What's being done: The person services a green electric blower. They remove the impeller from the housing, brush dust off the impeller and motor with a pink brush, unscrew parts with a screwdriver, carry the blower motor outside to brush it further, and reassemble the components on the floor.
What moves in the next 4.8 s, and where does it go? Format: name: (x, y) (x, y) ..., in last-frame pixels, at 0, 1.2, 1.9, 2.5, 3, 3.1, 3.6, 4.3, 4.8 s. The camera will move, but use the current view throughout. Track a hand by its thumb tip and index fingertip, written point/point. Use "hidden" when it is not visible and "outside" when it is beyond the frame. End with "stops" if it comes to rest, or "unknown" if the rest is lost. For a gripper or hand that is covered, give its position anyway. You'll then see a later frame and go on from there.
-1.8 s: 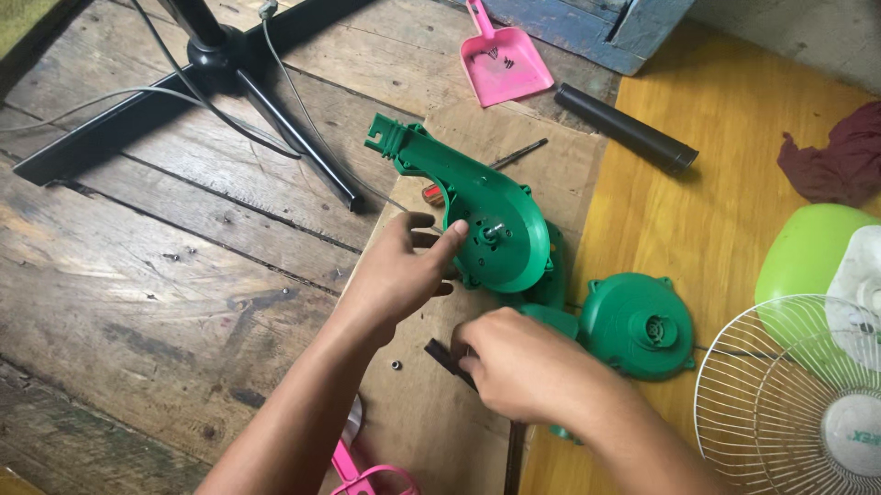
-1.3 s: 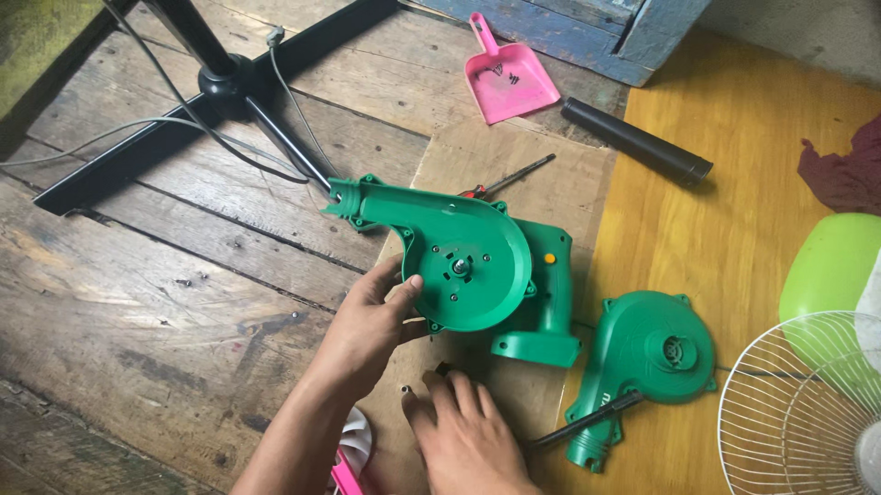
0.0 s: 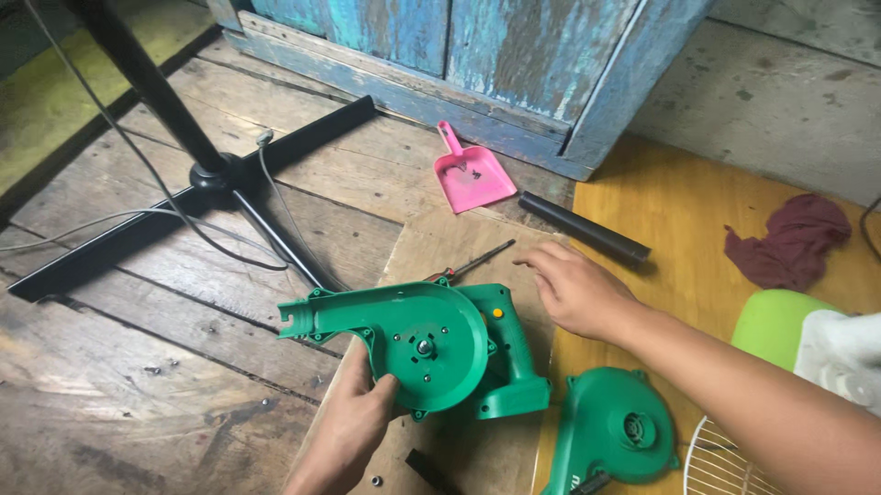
green blower body: (429, 344) (443, 345) (435, 344) (439, 340) stops
red-handled screwdriver: (464, 268) (583, 167) (477, 274) (450, 295) (442, 310) (423, 317) (433, 291) (445, 320) (443, 291)
left hand: (399, 372)/(393, 317) (411, 363)/(405, 332) (414, 346)/(408, 332) (421, 342)/(416, 330) (423, 344)/(420, 331) (422, 341)/(418, 331) (422, 340)/(417, 325) (427, 342)/(395, 318) (440, 345)/(408, 288)
right hand: (535, 280)/(518, 260) (644, 41)/(599, 69) (542, 220)/(490, 273) (513, 200)/(485, 216) (529, 240)/(506, 276) (500, 231)/(495, 283) (491, 229)/(492, 272) (502, 226)/(509, 283) (487, 248)/(471, 249)

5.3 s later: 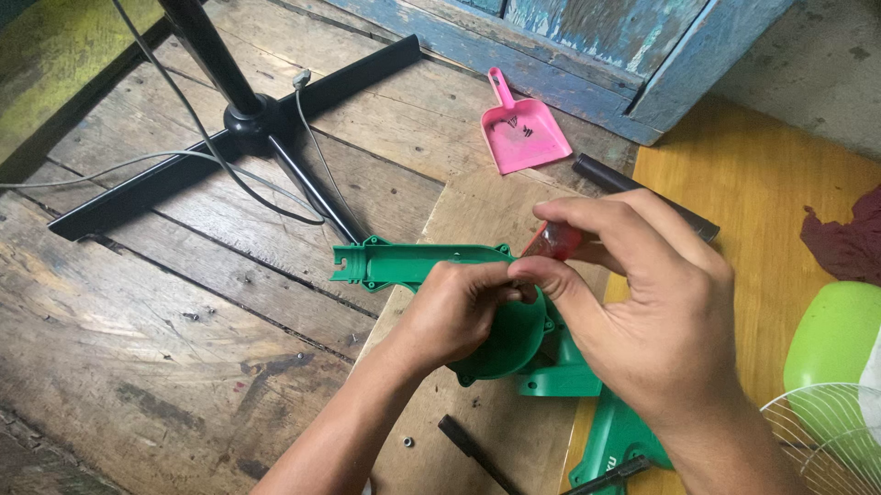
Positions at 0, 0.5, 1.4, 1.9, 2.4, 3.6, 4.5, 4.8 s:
green blower body: (498, 313) (503, 317) (504, 320) (507, 329) (511, 325) (489, 315) (501, 323) (496, 316)
red-handled screwdriver: (540, 253) (526, 265) (521, 278) (525, 254) (525, 243) (525, 252) (529, 264) (720, 329)
left hand: (514, 294)/(527, 287) (523, 297)/(502, 288) (505, 299)/(507, 295) (498, 296)/(522, 277) (518, 293)/(506, 272) (470, 342)/(481, 277) (508, 299)/(514, 278) (503, 288)/(509, 273)
right hand: (533, 266)/(549, 216) (538, 264)/(514, 211) (581, 241)/(597, 198) (500, 264)/(519, 209) (534, 251)/(519, 181) (525, 231)/(519, 174) (543, 245)/(539, 200) (693, 197)/(682, 174)

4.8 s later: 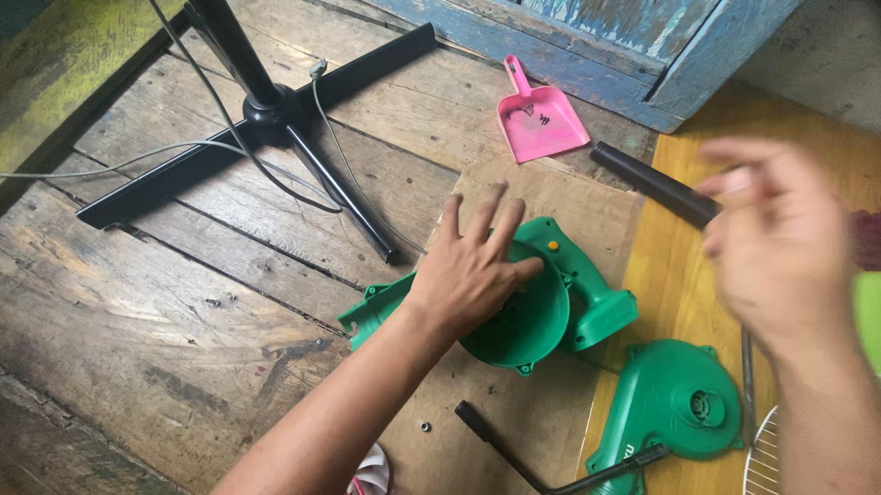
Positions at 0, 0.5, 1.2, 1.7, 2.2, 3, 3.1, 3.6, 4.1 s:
red-handled screwdriver: (745, 316) (649, 366) (640, 366) (613, 337) (573, 165) (751, 208) (744, 232) (549, 279) (512, 272)
small dark screw: hidden hidden (519, 217) (553, 235) (540, 155) (533, 141) stops
left hand: (520, 276)/(526, 262) (518, 282)/(488, 274) (518, 226)/(517, 215) (544, 244)/(549, 211) (470, 309)/(473, 266) (476, 323)/(473, 282) (478, 328)/(476, 288) (476, 330)/(466, 293) (468, 323)/(461, 300)
right hand: (718, 181)/(707, 159) (598, 274)/(623, 272) (568, 259)/(567, 254) (549, 251)/(546, 264) (540, 159)/(550, 153) outside/(851, 154) outside/(870, 197) (688, 187)/(610, 259) (591, 187)/(549, 243)

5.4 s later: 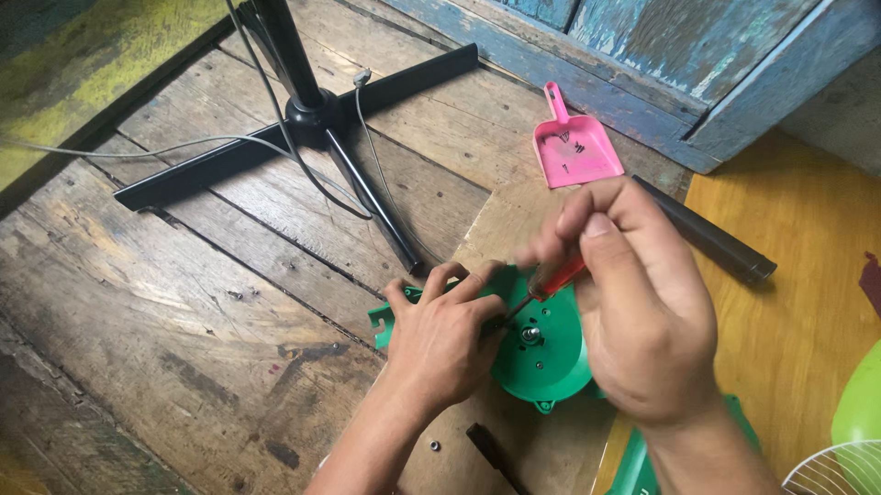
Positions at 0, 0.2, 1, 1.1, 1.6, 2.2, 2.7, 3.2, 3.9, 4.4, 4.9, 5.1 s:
red-handled screwdriver: (538, 292) (523, 290) (546, 292) (529, 271) (536, 299) (538, 275) (531, 293) (537, 277) (525, 289) (535, 282) (538, 288) (551, 268)
small dark screw: (504, 323) hidden hidden hidden (507, 342) hidden hidden hidden hidden hidden hidden (520, 338)
left hand: (498, 343)/(501, 314) (500, 336)/(493, 315) (510, 337)/(490, 309) (510, 336)/(492, 306) (486, 345)/(499, 311) (489, 345)/(513, 286) (500, 324)/(494, 304) (496, 318)/(517, 279) (491, 329)/(495, 306) (495, 318)/(507, 283) (503, 325)/(506, 291) (489, 328)/(498, 301)
right hand: (606, 245)/(580, 262) (539, 251)/(528, 281) (585, 221)/(549, 285) (574, 226)/(526, 267) (550, 222)/(533, 215) (545, 281)/(536, 226) (546, 270)/(524, 214) (539, 271)/(535, 219) (526, 280)/(512, 226) (527, 290)/(521, 228) (544, 269)/(536, 218) (548, 271)/(548, 213)

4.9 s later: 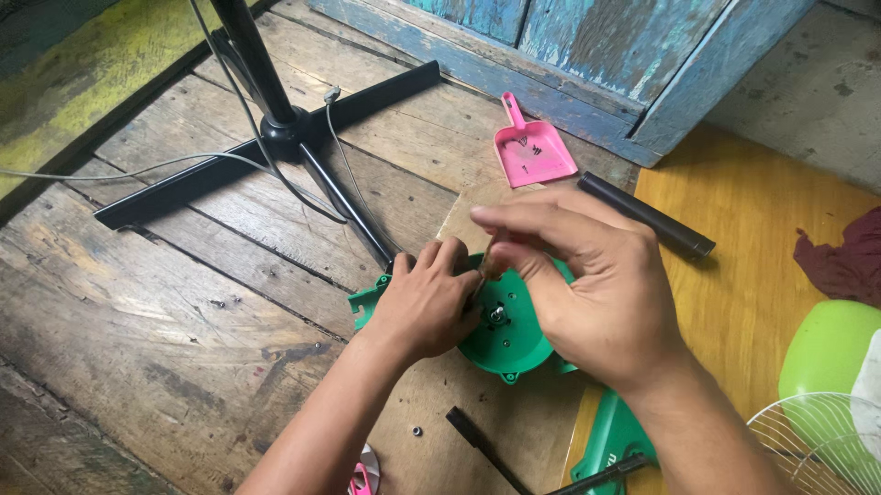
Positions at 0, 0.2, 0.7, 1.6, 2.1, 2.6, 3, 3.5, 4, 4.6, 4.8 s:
red-handled screwdriver: (490, 264) (503, 247) (529, 273) (653, 341) (660, 350) (727, 324) (599, 314) (583, 322) (585, 328) (583, 332) (591, 326)
small dark screw: hidden (472, 303) (470, 303) hidden hidden (511, 170) stops
left hand: (476, 315)/(477, 284) (463, 319)/(470, 294) (471, 308)/(464, 296) (494, 204)/(496, 197) (499, 145)/(501, 134) (504, 364)/(485, 314) (514, 399)/(497, 355) stops
right hand: (495, 248)/(483, 203) (500, 251)/(496, 199) (582, 253)/(582, 202) (600, 273)/(622, 257) (613, 287)/(613, 276) (814, 268)/(781, 323) (723, 258)/(654, 286) (676, 293)/(623, 314) (686, 298)/(629, 319) stops

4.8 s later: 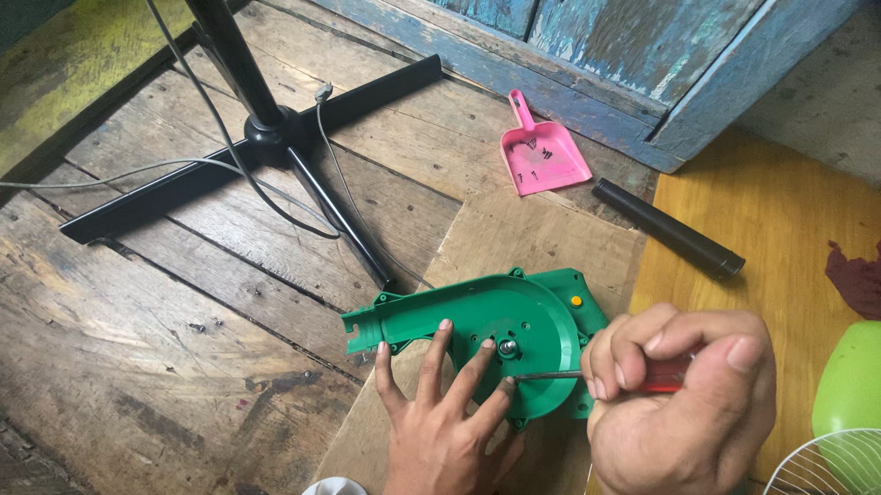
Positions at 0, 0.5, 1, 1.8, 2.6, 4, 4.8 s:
red-handled screwdriver: (619, 374) (603, 412) (596, 371) (583, 395) (563, 370) (596, 406) (573, 379)
left hand: (520, 436)/(511, 387) (520, 435)/(510, 389) (516, 435)/(508, 385) (523, 425)/(509, 369) (525, 415)/(507, 364) (523, 411)/(502, 355) (537, 407)/(507, 356)
right hand: (748, 361)/(668, 358) (770, 449)/(683, 414) (707, 395)/(650, 375) (669, 347)/(626, 390) (681, 352)/(636, 415) (741, 327)/(656, 363) (625, 387)/(621, 332)

